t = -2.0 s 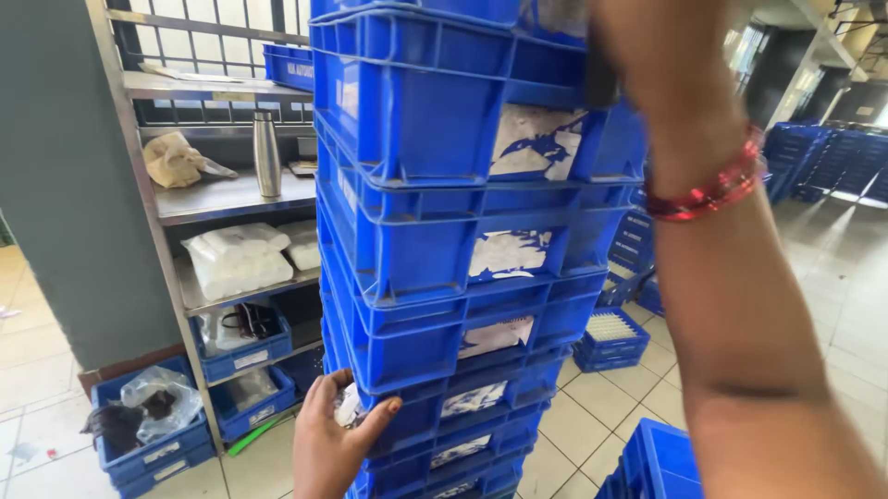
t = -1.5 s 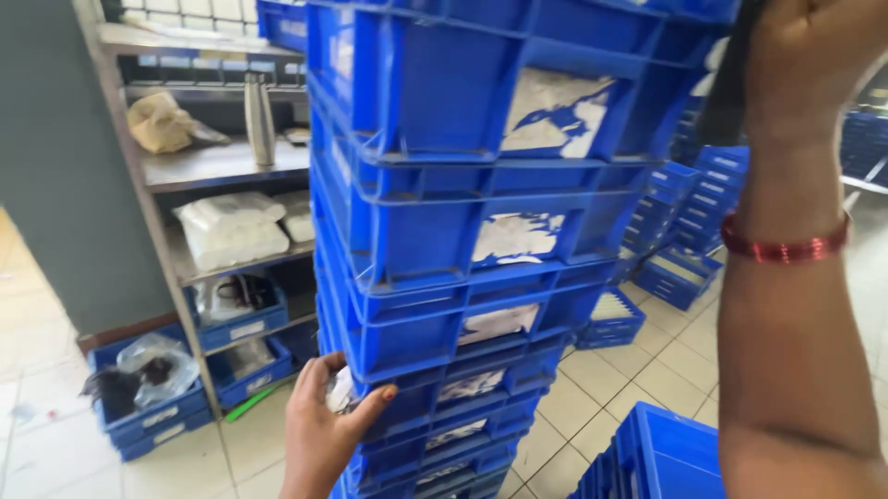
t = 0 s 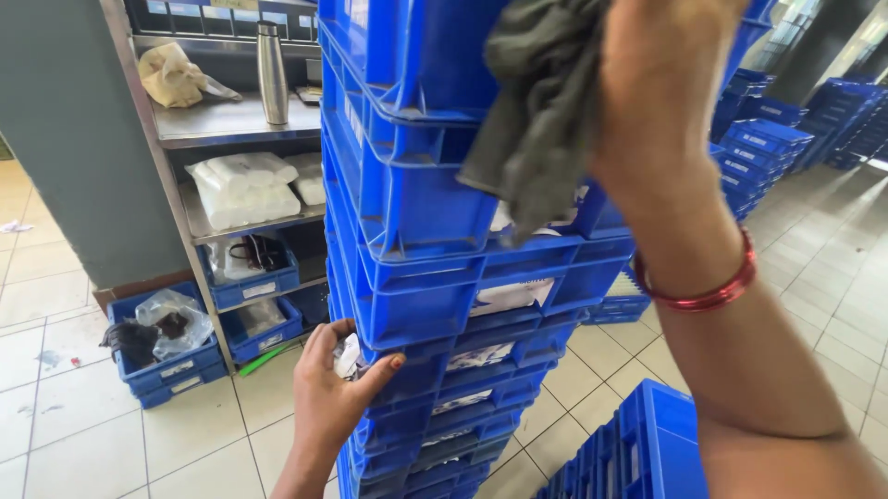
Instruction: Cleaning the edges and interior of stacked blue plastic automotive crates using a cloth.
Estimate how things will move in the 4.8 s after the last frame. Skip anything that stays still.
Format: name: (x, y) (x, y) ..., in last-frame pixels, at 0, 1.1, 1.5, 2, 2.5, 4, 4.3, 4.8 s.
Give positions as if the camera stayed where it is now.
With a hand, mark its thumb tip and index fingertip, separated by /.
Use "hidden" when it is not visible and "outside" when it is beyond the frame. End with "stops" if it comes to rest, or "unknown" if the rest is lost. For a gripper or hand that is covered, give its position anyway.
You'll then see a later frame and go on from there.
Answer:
dark grey cleaning cloth: hidden (735, 87) (704, 184) (689, 148) (458, 213) (685, 202) (624, 230) (405, 270)

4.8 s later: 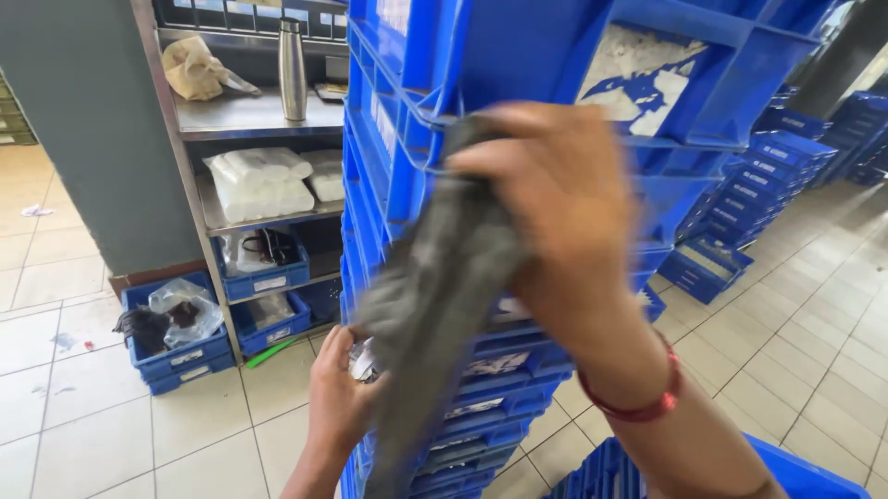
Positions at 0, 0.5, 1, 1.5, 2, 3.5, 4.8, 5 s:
dark grey cleaning cloth: (441, 277) (451, 269) (449, 320) (516, 318) (634, 295) (499, 349) (477, 365) (464, 360)
left hand: (412, 364)/(370, 327) (405, 366)/(370, 332) (412, 368)/(368, 334) (409, 366)/(371, 333) (407, 366)/(372, 335) (405, 358)/(364, 324) (391, 363)/(355, 323) (392, 362)/(357, 323)
right hand: (482, 197)/(498, 155) (447, 220)/(465, 179) (482, 334)/(450, 263) (550, 301)/(537, 256) (663, 285)/(656, 245) (524, 325)/(513, 277) (512, 346)/(522, 326) (470, 344)/(491, 320)

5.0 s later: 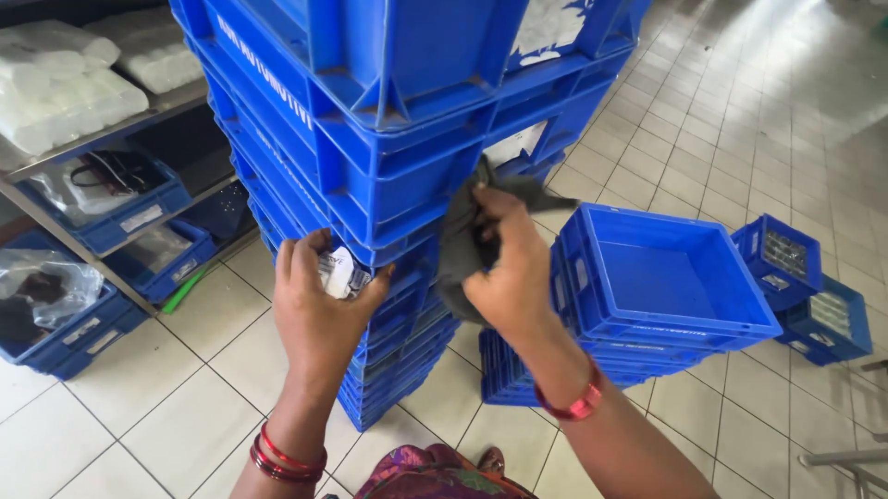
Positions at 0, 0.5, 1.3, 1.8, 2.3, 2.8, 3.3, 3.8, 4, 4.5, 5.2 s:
dark grey cleaning cloth: (469, 238) (567, 175) (541, 198) (490, 225) (424, 283) (384, 318) (393, 327) (491, 285) (443, 273) (501, 253) (499, 282)
crumpled white paper scraps: (341, 273) (337, 270) (335, 277) (337, 271) (334, 274) (343, 280) (327, 294) (327, 287) (331, 289) (323, 294) (333, 291)
left hand: (383, 266)/(326, 237) (383, 263)/(327, 236) (382, 270)/(325, 239) (381, 269)/(322, 236) (375, 271)/(316, 237) (369, 288)/(321, 232) (350, 303)/(336, 240) (365, 295)/(333, 234) (377, 296)/(328, 232) (375, 301)/(329, 241) (379, 305)/(330, 241)
right hand: (470, 219)/(489, 187) (568, 170)/(591, 141) (536, 207)/(571, 159) (503, 229)/(540, 174) (443, 256)/(463, 210) (398, 297)/(401, 242) (427, 337)/(404, 302) (498, 263)/(512, 241) (450, 269)/(456, 243) (522, 237)/(525, 202) (500, 273)/(523, 246)

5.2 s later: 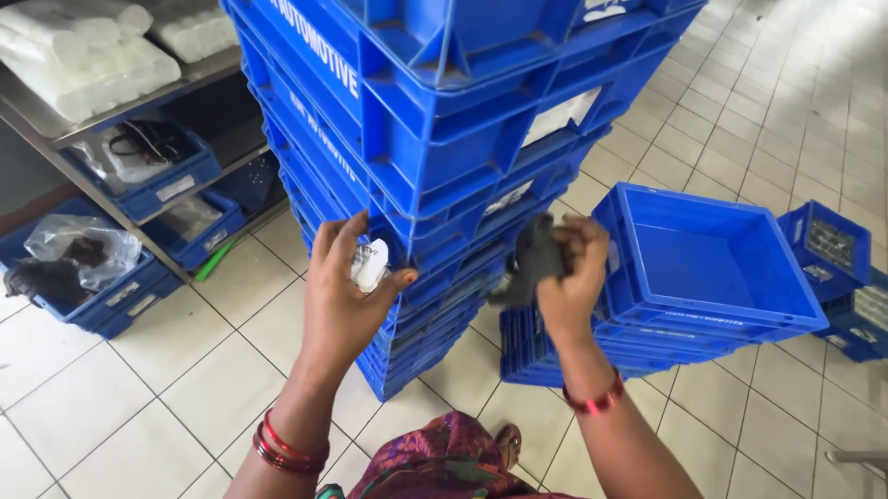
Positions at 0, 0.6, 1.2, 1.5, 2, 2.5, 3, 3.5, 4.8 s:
dark grey cleaning cloth: (533, 261) (438, 320) (422, 327) (468, 291) (534, 238) (484, 284) (433, 331) (442, 320) (471, 311)
crumpled white paper scraps: (369, 265) (373, 259) (374, 267) (374, 267) (376, 262) (385, 257) (388, 257) (394, 256) (418, 260)
left hand: (414, 280)/(367, 215) (417, 276)/(372, 216) (416, 273)/(371, 218) (419, 272)/(376, 216) (426, 271)/(382, 222) (435, 268)/(388, 222) (439, 266)/(394, 220) (443, 265)/(401, 222) (454, 259)/(420, 201)
right hand: (535, 251)/(560, 224) (444, 313)/(452, 289) (438, 330)/(439, 303) (487, 294)/(479, 263) (547, 248)/(548, 221) (487, 288)/(512, 261) (441, 335)/(458, 303) (439, 336)/(447, 298) (471, 321)/(482, 296)

